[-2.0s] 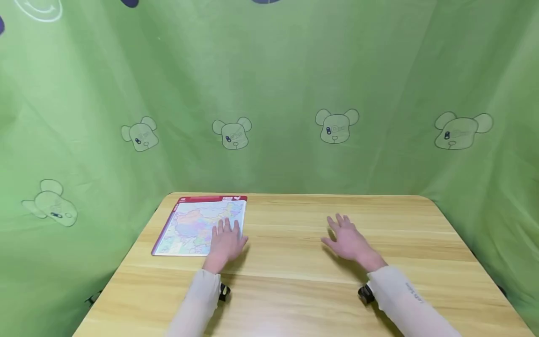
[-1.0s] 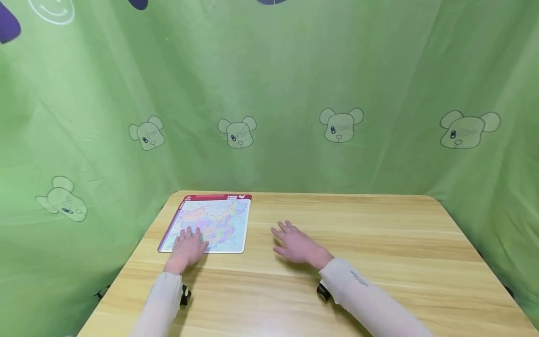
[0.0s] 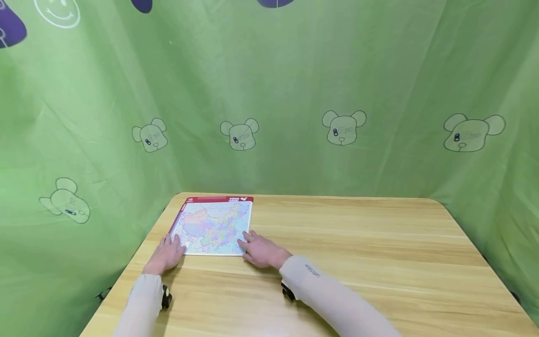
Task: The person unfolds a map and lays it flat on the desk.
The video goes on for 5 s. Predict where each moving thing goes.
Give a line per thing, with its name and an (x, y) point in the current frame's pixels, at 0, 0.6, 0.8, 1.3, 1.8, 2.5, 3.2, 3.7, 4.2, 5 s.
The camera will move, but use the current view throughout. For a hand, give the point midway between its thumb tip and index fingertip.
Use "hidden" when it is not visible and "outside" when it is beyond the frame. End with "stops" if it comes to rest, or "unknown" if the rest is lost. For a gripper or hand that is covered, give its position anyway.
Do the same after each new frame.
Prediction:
folded map with red border: (211, 225) (210, 224) (211, 224) (213, 225) (219, 226) (231, 227) (242, 229) (255, 230) (265, 231) (278, 232)
left hand: (196, 239) (194, 241) (195, 242) (196, 243) (202, 244) (213, 246) (224, 248) (235, 248) (245, 249) (256, 251)
right hand: (254, 246) (250, 251) (250, 253) (254, 252) (258, 254) (270, 256) (283, 258) (297, 260) (309, 262) (323, 265)

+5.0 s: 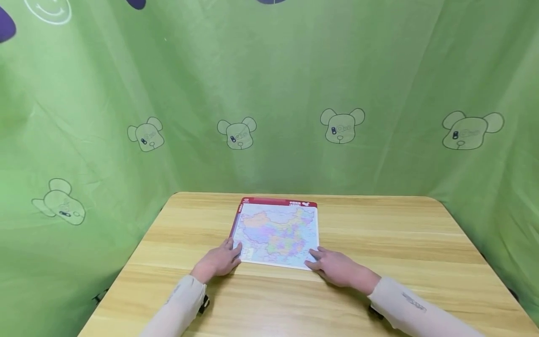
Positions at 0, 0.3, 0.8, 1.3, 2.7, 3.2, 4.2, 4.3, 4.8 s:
folded map with red border: (276, 231) (281, 232) (291, 234) (299, 236) (301, 237) (300, 238) stops
left hand: (255, 251) (259, 251) (269, 255) (276, 257) (287, 269) (291, 274) (300, 282) (301, 283) (305, 286)
right hand: (322, 264) (328, 266) (340, 270) (349, 271) (356, 258) (357, 255) (358, 248) stops

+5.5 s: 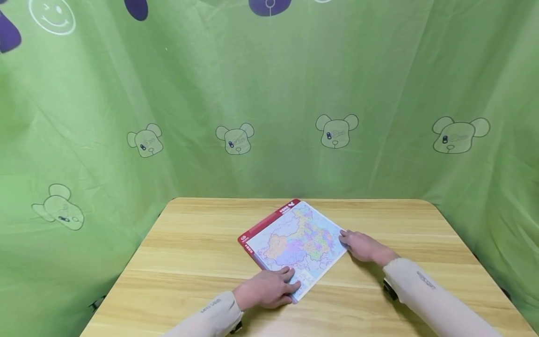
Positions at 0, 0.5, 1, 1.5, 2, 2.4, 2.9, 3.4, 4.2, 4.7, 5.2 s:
left hand: (310, 291) (314, 293) (320, 296) (321, 295) (295, 265) (280, 254) (274, 252) (274, 255) unknown
right hand: (353, 239) (353, 237) (353, 236) (351, 233) (346, 244) (338, 264) (329, 283) (329, 288) (333, 289) (338, 285) (341, 283)

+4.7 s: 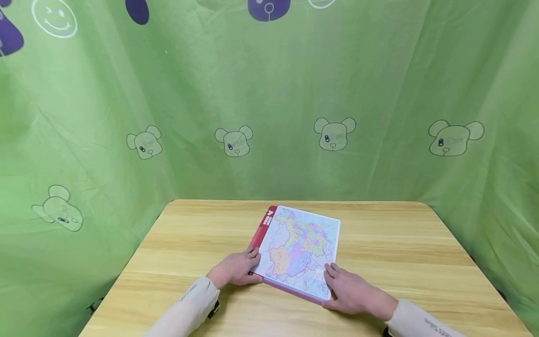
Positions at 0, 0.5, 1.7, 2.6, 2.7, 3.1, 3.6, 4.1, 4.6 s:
folded map with red border: (296, 252) (295, 250) (294, 249) (294, 247) (294, 247) (294, 244) stops
right hand: (336, 286) (338, 284) (341, 276) stops

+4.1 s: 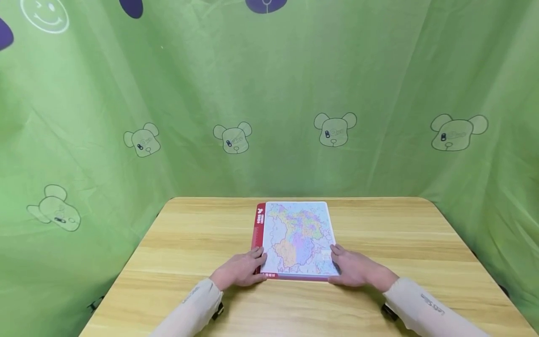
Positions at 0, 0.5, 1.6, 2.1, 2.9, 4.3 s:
right hand: (341, 264) (342, 263) (324, 261) (301, 263) (284, 268) (283, 271)

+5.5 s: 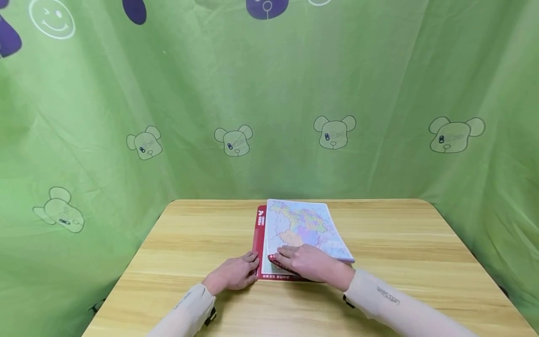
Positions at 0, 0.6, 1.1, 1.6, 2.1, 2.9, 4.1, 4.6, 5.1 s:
folded map with red border: (300, 239) (303, 237) (307, 236) (310, 234) (313, 234) stops
right hand: (293, 257) (303, 252) (308, 250) (320, 248) (335, 246) (347, 244) (357, 243) (361, 241) (364, 239)

